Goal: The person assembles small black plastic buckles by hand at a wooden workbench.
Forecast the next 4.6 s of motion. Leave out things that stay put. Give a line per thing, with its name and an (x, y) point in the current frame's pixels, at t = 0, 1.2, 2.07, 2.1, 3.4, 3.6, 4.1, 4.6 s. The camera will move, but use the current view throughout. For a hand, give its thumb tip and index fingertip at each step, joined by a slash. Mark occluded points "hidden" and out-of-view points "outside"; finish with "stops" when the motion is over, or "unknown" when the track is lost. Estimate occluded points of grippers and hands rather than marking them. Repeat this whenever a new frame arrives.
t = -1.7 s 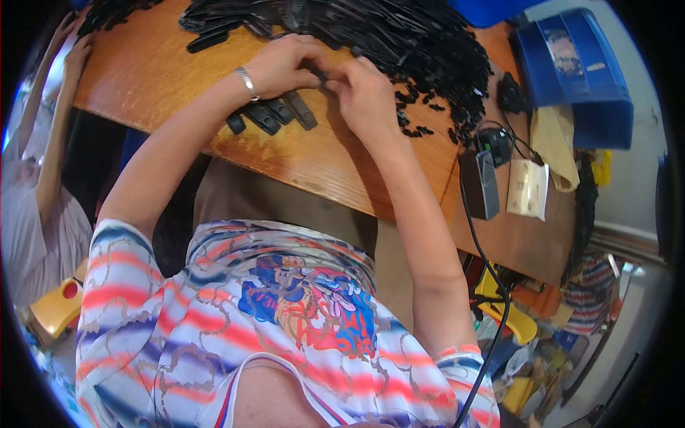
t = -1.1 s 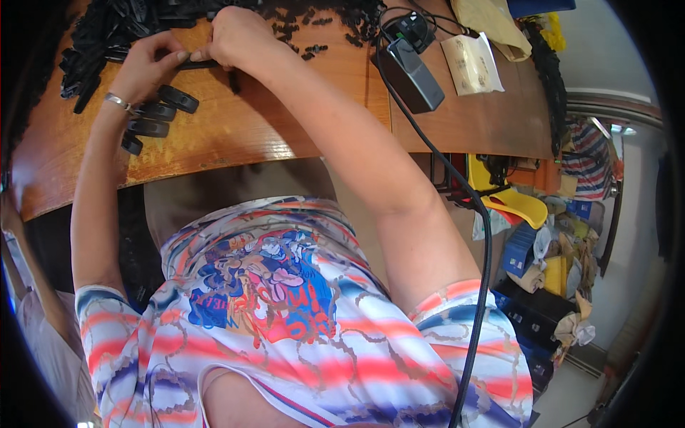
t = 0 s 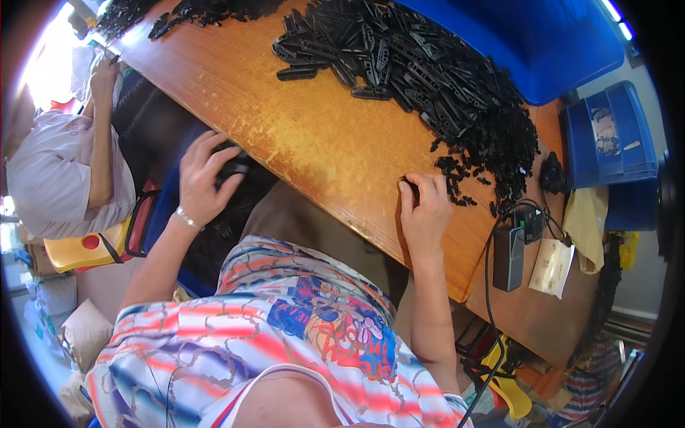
black plastic buckle: hidden hidden (332, 176) (332, 178) (329, 176) (339, 182) (320, 183) hidden
small black plastic insert: (408, 182) (416, 175) (383, 187) (378, 186) (338, 181) hidden hidden hidden
left hand: (237, 175)/(233, 151) (353, 131)/(363, 89) (322, 187)/(321, 181) (322, 190)/(321, 183) (327, 184)/(328, 169) (326, 177)/(323, 168) (310, 188)/(316, 175) (340, 143)/(344, 133)
right hand: (406, 184)/(411, 181) (410, 188)/(411, 184) (379, 192)/(389, 190) (372, 193)/(383, 191) (344, 185)/(349, 181) (345, 176)/(356, 176) (358, 180)/(366, 181) (414, 178)/(417, 175)

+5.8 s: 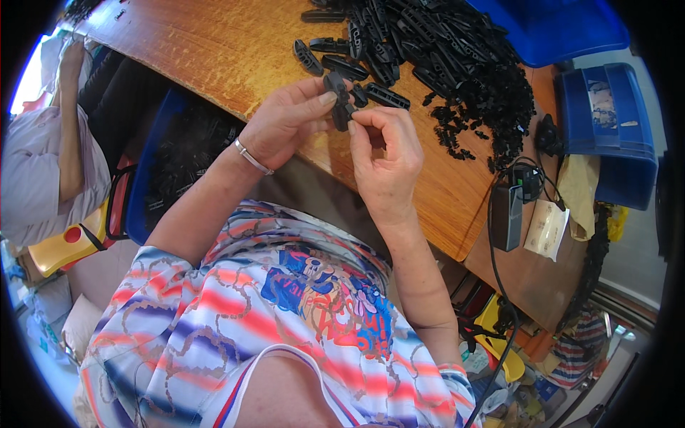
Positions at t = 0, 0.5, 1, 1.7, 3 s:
black plastic buckle: (338, 101) (334, 116) (328, 123) hidden hidden
left hand: (333, 93)/(350, 85) (336, 91)/(348, 102) (339, 132)/(350, 122) (194, 134)/(207, 122) (353, 92)/(367, 82)
right hand: (354, 127)/(359, 119) (356, 132)/(354, 125) (349, 142)/(354, 131) (406, 141)/(415, 138) (386, 113)/(392, 107)

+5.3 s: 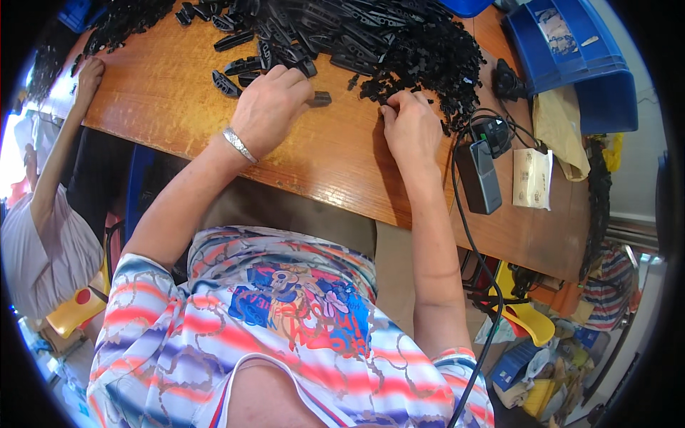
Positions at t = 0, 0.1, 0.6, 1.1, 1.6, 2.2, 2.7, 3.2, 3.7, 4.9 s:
black plastic buckle: (310, 98) (312, 100) (314, 93) (308, 97) (298, 120) (301, 134) hidden hidden hidden hidden
black plastic buckle: (226, 83) (226, 83) (226, 83) (226, 83) (226, 83) (226, 83) (226, 83) (217, 86) (258, 112) (280, 135)
small black plastic insert: (384, 104) (378, 105) (332, 100) (325, 99) hidden hidden hidden hidden hidden hidden
small black plastic insert: hidden hidden hidden hidden hidden (375, 124) (367, 128) (360, 131) (272, 119) hidden
left hand: (302, 106)/(306, 95) (304, 106)/(304, 97) (306, 95)/(310, 89) (298, 87)/(315, 84) (305, 92)/(318, 108) (302, 143)/(306, 129) (164, 179)/(170, 164) (219, 89)/(223, 74) (247, 101)/(262, 99) (279, 145)/(284, 127)
right hand: (386, 111)/(392, 106) (379, 111)/(385, 105) (333, 110)/(336, 98) (334, 115)/(338, 106) (327, 124)/(324, 119) (314, 151)/(324, 137) (338, 140)/(345, 130) (367, 137)/(371, 131) (283, 130)/(282, 115) (286, 148)/(300, 132)

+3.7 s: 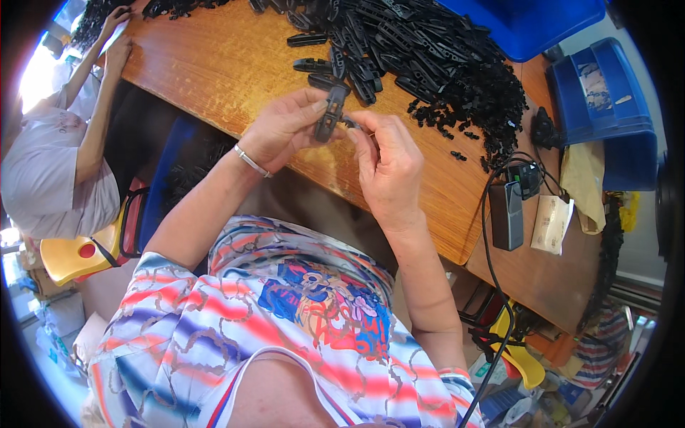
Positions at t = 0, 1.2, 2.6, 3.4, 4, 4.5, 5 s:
black plastic buckle: (331, 113) (348, 140) hidden hidden hidden hidden hidden
black plastic buckle: (326, 82) (326, 82) (321, 109) (348, 130) (351, 138) (248, 163) hidden
small black plastic insert: (458, 155) (458, 155) (357, 140) (360, 138) hidden hidden hidden
left hand: (320, 101)/(332, 102) (342, 149)/(350, 134) (315, 112)/(313, 98) (352, 147)/(361, 127) (349, 153)/(357, 137) (241, 160)/(256, 148) (310, 74)/(312, 58)
right hand: (353, 136)/(356, 122) (347, 154)/(362, 142) (353, 151)/(366, 146) (363, 147)/(369, 144) (360, 152)/(369, 141) (361, 152)/(369, 140) (421, 126)/(430, 119)

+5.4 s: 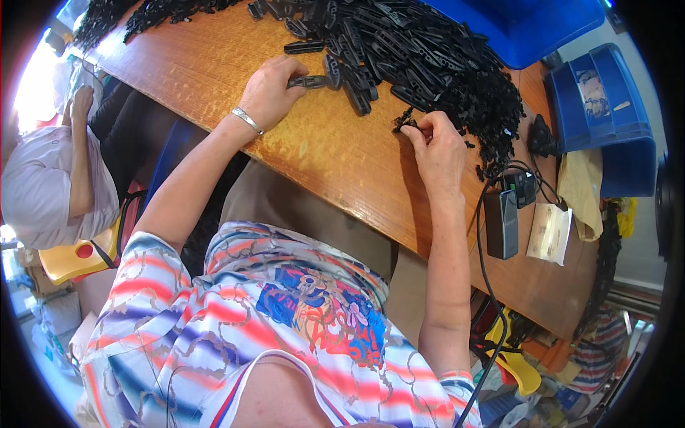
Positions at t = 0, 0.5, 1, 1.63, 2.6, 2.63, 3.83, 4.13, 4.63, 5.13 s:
black plastic buckle: (307, 82) (331, 102) (351, 121) (344, 132) hidden hidden hidden hidden hidden hidden
black plastic buckle: (358, 98) (358, 98) (358, 98) (358, 98) (358, 98) (358, 98) (364, 119) (363, 119) (355, 124) (350, 145)
small black plastic insert: hidden hidden (394, 142) hidden (400, 143) (401, 144) (374, 117) (369, 123) hidden hidden
left hand: (302, 87)/(301, 74) (322, 110)/(324, 95) (345, 128)/(349, 113) (346, 146)/(352, 125) (245, 129)/(254, 110) (266, 115)/(275, 97) (357, 121)/(362, 97) (356, 124)/(365, 93) (352, 105)/(366, 110) (350, 138)/(358, 137)
right hand: (409, 129)/(423, 128) (407, 128)/(412, 126) (399, 134)/(402, 129) (365, 146)/(365, 144) (398, 147)/(399, 138) (408, 146)/(407, 138) (372, 133)/(380, 128) (366, 137)/(374, 135) (360, 147)/(362, 141) (356, 155)/(361, 149)

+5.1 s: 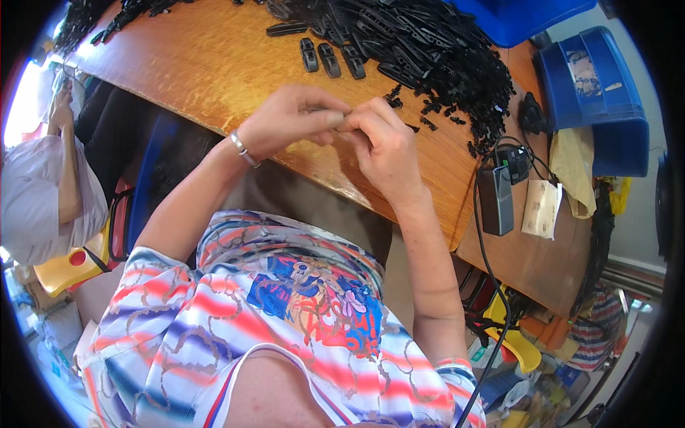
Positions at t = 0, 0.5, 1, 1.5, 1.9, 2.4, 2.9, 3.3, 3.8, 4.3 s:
black plastic buckle: (337, 124) (235, 160) hidden hidden hidden hidden hidden hidden hidden hidden
black plastic buckle: (309, 55) (309, 55) (306, 57) (319, 85) (320, 91) (330, 105) (324, 100) (313, 108) hidden hidden
small black plastic insert: hidden (411, 127) (393, 131) (344, 100) (339, 104) hidden hidden hidden hidden hidden
left hand: (337, 117)/(345, 116) (229, 169)/(238, 154) (294, 61)/(313, 47) (314, 96)/(325, 80) (325, 106)/(336, 89) (322, 102)/(343, 90) (319, 107)/(330, 89) (322, 123)/(327, 99) (211, 124)/(217, 109) (318, 60)/(327, 49)
right hand: (344, 134)/(349, 127) (296, 167)/(307, 150) (397, 134)/(399, 130) (342, 112)/(352, 108) (344, 114)/(350, 111) (344, 105)/(352, 99) (334, 114)/(341, 107) (316, 132)/(330, 122) (394, 105)/(395, 100) (392, 113)/(398, 106)

